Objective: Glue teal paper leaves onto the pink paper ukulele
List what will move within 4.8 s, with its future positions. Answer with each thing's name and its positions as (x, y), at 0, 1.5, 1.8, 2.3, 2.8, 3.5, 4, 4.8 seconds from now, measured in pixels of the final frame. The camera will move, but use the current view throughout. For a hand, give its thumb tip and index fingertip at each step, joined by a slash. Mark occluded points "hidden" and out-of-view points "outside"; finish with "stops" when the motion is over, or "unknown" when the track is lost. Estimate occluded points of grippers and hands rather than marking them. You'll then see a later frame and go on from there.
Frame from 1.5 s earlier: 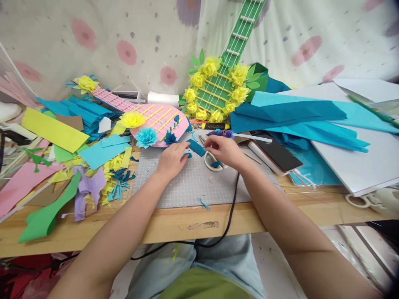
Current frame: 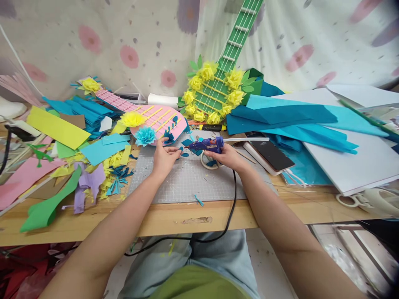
blue-purple hot glue gun: (212, 145) (216, 140) (222, 134) (219, 136) stops
teal paper leaf: (181, 149) (183, 150) (179, 145) (156, 137) (166, 139) (164, 138) hidden hidden
left hand: (181, 151)/(170, 139) (184, 152)/(171, 138) (180, 148)/(166, 135) (157, 136)/(143, 128) (167, 138)/(155, 131) (165, 140)/(152, 125) (165, 142)/(161, 124) (164, 141)/(160, 124)
right hand: (203, 153)/(202, 149) (206, 147)/(207, 146) (214, 139)/(217, 139) (212, 145)/(222, 139) (174, 143)/(178, 143) (175, 140)/(178, 138) (173, 148)/(173, 145) (170, 145)/(170, 142)

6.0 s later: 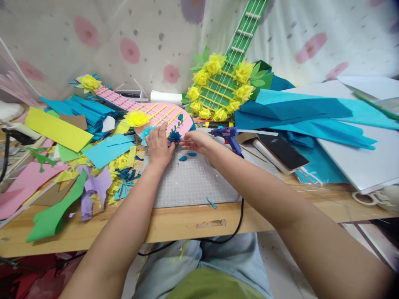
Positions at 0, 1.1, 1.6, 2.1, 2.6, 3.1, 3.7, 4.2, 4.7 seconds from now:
teal paper leaf: (183, 159) (183, 159) (187, 156) (190, 153) (192, 154) (191, 152) (190, 153) (191, 154) (198, 154)
left hand: (172, 143)/(167, 123) (168, 141)/(169, 125) (191, 154)/(192, 145) (193, 156)/(194, 145) (191, 153)/(190, 144) (187, 155)/(187, 139) (188, 153)/(188, 138) (190, 150)/(186, 137) (198, 154)/(191, 140)
right hand: (183, 139)/(182, 135) (197, 152)/(194, 147) (208, 144)/(208, 141) (227, 155)/(234, 156) (221, 141)/(229, 135) (219, 140)/(226, 136) (224, 145)/(232, 134) (224, 144)/(234, 138) (201, 157)/(203, 149)

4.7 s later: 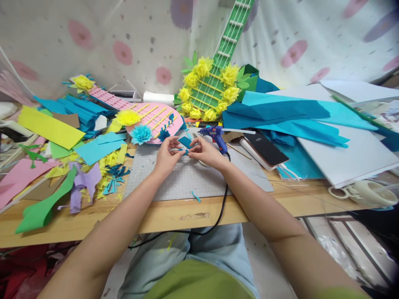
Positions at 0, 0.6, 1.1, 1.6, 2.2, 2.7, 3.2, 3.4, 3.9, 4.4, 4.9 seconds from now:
blue-purple hot glue gun: (214, 133) (214, 133) (214, 133) (211, 139) (207, 144) (206, 143) (217, 132) (214, 134) (209, 132) stops
teal paper leaf: (185, 152) (184, 150) (183, 150) (179, 150) (180, 150) (181, 150) (167, 139) (152, 132) (151, 136) (146, 138) (148, 133)
left hand: (185, 152)/(179, 139) (186, 152)/(176, 146) (185, 152)/(180, 146) (181, 151)/(172, 146) (181, 151)/(172, 146) (183, 151)/(173, 146) (168, 141)/(163, 138) (152, 134)/(150, 132) (149, 138)/(146, 134) (142, 136)/(133, 132) (143, 133)/(137, 124)
right hand: (188, 155)/(190, 147) (197, 149)/(202, 144) (210, 141)/(219, 140) (204, 147)/(208, 151) (201, 150)/(206, 153) (200, 150)/(203, 152) (210, 138)/(213, 136) (208, 138)/(214, 141) (199, 147)/(208, 144) (162, 142)/(154, 125) (164, 139)/(157, 126)

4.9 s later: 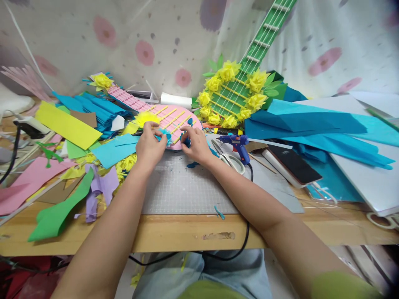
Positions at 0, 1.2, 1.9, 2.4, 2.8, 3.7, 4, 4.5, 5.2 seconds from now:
teal paper leaf: (168, 137) (181, 138) (182, 140) hidden hidden hidden hidden hidden hidden
teal paper leaf: (191, 165) (191, 165) (191, 165) (191, 165) (191, 165) (198, 161) (199, 159) (199, 161) (199, 154)
left hand: (164, 137)/(159, 127) (178, 140)/(175, 129) (180, 134)/(176, 128) (181, 138)/(175, 131) (179, 140)/(176, 134) (194, 163)/(190, 160) (198, 158)/(194, 157) (197, 157)/(195, 156) (199, 156)/(194, 153)
right hand: (184, 144)/(178, 131) (187, 145)/(182, 132) (187, 145)/(182, 132) (187, 145)/(182, 132) (187, 145)/(182, 133) (214, 155)/(215, 156) (232, 165)/(241, 168) (238, 154)/(244, 151) (234, 141)/(232, 142)

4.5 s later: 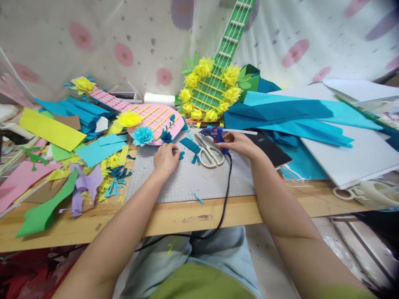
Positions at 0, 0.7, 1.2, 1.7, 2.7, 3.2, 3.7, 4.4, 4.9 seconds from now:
blue-purple hot glue gun: (215, 133) (218, 128) (205, 143) (205, 143) (219, 131) (215, 132) stops
teal paper leaf: (181, 154) (180, 149) (179, 148) (178, 149) (169, 144) (154, 141) (151, 141) (158, 146) (163, 142)
left hand: (179, 152)/(177, 151) (180, 150)/(176, 147) (178, 149)/(171, 148) (178, 150)/(171, 148) (168, 146)/(162, 143) (152, 145)/(142, 138) (147, 143)/(138, 137) (158, 147)/(152, 136) (158, 143)/(152, 132)
right hand: (216, 146)/(223, 143) (211, 133)/(212, 135) (200, 149)/(199, 145) (199, 150)/(198, 144) (212, 134)/(214, 137) (216, 147)/(225, 144) (165, 143)/(162, 129) (168, 140)/(162, 135) (169, 138)/(163, 134)

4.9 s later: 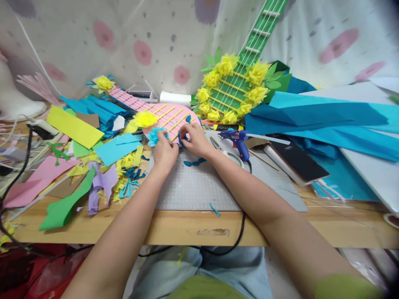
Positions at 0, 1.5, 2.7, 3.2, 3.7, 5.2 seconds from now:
teal paper leaf: (188, 164) (188, 164) (188, 164) (188, 164) (197, 163) (193, 161)
left hand: (173, 144)/(168, 133) (175, 139)/(171, 132) (178, 137)/(168, 133) (175, 139)/(168, 133) (194, 159)/(192, 157) (191, 157)/(191, 152)
right hand: (185, 140)/(178, 135) (186, 139)/(178, 134) (186, 139)/(179, 134) (186, 139)/(180, 134) (207, 144)/(203, 141) (227, 147)/(234, 140)

